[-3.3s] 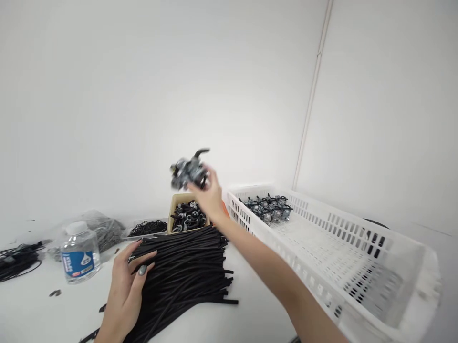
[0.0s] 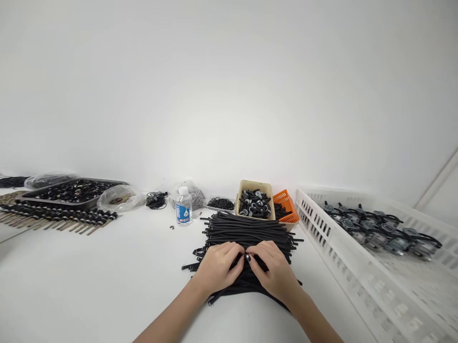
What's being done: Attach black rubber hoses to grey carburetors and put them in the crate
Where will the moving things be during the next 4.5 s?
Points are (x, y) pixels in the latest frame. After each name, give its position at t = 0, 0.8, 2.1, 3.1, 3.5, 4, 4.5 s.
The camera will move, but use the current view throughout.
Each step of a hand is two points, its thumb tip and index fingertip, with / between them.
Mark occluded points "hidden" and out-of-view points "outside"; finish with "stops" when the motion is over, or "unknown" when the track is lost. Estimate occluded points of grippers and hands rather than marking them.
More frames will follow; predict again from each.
left hand: (241, 256)/(244, 257) (238, 250)/(236, 261) (244, 254)/(240, 269) (241, 256)/(240, 269) (241, 257)/(239, 271) (244, 261)/(237, 274) (243, 261)/(234, 272)
right hand: (253, 254)/(246, 255) (250, 264)/(241, 250) (249, 256)/(253, 259) (248, 258)/(252, 262) (247, 258)/(251, 263) (263, 226)/(261, 227) (265, 209)/(264, 209)

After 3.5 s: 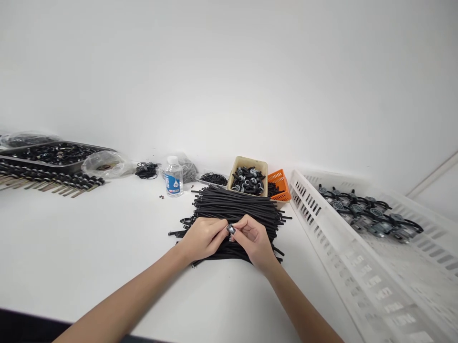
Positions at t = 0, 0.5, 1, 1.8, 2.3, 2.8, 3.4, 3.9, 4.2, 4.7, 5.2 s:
small black fitting with round metal cap: hidden hidden (257, 184) (231, 224) (239, 217) (239, 219) (238, 210) (246, 200) (248, 202) (244, 199) (252, 191)
left hand: (226, 227)/(223, 239) (229, 231)/(221, 243) (228, 231)/(218, 241) (228, 227)/(222, 230) (227, 226)/(226, 229) (229, 232)/(226, 233) stops
right hand: (231, 228)/(236, 233) (252, 200)/(250, 201) (258, 185)/(257, 185) (237, 220)/(240, 222) (242, 201)/(249, 207) (239, 205)/(237, 205) (242, 202)/(241, 202) (249, 192)/(249, 193) (249, 193)/(248, 191) (247, 193)/(245, 192) (251, 189)/(249, 190)

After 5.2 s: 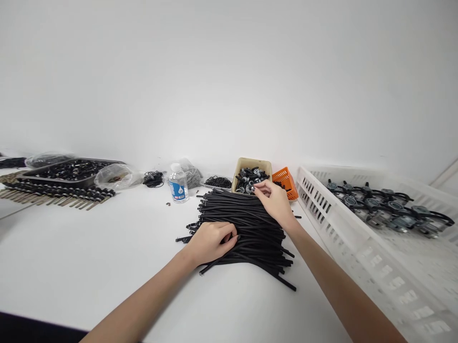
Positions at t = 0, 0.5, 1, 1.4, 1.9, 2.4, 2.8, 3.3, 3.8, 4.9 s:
small black fitting with round metal cap: (255, 192) (247, 198) (250, 199) (251, 200) (250, 199) (248, 199) (244, 208) (239, 222) (243, 238) (251, 228)
left hand: (234, 236)/(233, 240) (234, 236)/(232, 240) (242, 263)/(234, 242) (237, 245)/(235, 239) (235, 234)/(233, 237) (237, 239)/(235, 238) stops
right hand: (254, 191)/(252, 191) (252, 193)/(250, 192) (253, 192)/(251, 192) (253, 192)/(252, 192) (253, 193)/(251, 191) (254, 193)/(251, 191) (246, 199)/(247, 199) (241, 221)/(244, 218) (245, 227)/(247, 225) (253, 217)/(256, 219)

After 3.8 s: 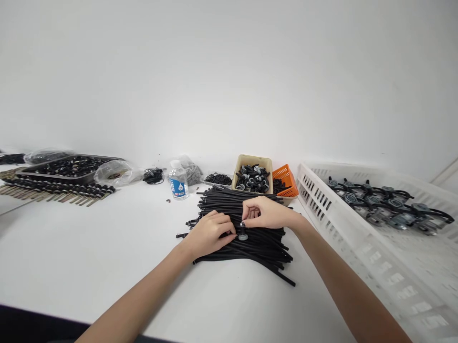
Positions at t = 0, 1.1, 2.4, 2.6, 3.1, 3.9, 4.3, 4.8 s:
small black fitting with round metal cap: (243, 234) (251, 225) (298, 229) (297, 231) hidden hidden hidden hidden
left hand: (236, 234)/(233, 236) (235, 235)/(234, 228) stops
right hand: (245, 224)/(247, 221) (253, 214)/(257, 216) (301, 220)/(302, 220) (298, 228)/(300, 228) (298, 215)/(288, 210) (271, 236)/(266, 231) (280, 233)/(275, 230) (278, 233)/(275, 232)

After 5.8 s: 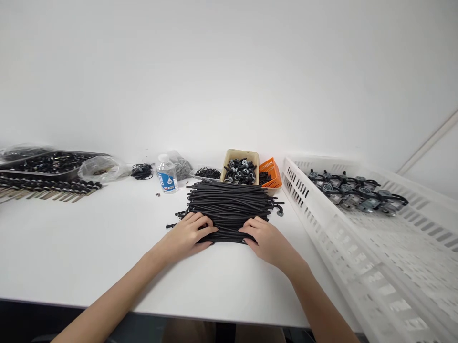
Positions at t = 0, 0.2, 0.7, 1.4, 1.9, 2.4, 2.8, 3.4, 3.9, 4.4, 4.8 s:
left hand: (211, 240)/(218, 231) (211, 237)/(216, 234) (214, 235)/(216, 230) (212, 236)/(217, 232) (212, 237)/(217, 233) (210, 235)/(218, 231) (212, 239)/(217, 226) (214, 217)/(219, 215) (211, 223)/(221, 216) (215, 242)/(212, 243) (214, 240)/(212, 242)
right hand: (247, 238)/(238, 233) (248, 236)/(239, 235) (249, 235)/(244, 239) (247, 240)/(242, 238) (250, 238)/(242, 238) (250, 238)/(244, 235) (249, 235)/(246, 230) (249, 217)/(243, 217) (249, 229)/(243, 228) (243, 242)/(242, 244) (252, 243)/(250, 248)

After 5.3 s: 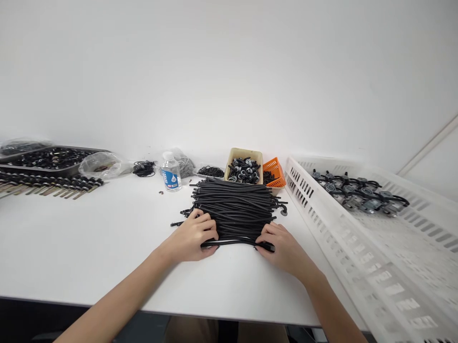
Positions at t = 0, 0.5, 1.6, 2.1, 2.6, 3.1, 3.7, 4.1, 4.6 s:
left hand: (218, 242)/(217, 241) (217, 242)/(214, 245) (222, 201)/(225, 196) (223, 205)/(223, 203) (222, 201)/(224, 200) (221, 202)/(226, 197) (222, 202)/(226, 199) (223, 205)/(225, 197) (182, 195)/(181, 188)
right hand: (260, 245)/(257, 247) (260, 240)/(259, 247) (245, 206)/(241, 199) (245, 207)/(244, 203) (248, 203)/(245, 207) (247, 204)/(247, 206) (247, 204)/(247, 208) (258, 193)/(256, 196) (292, 192)/(288, 188)

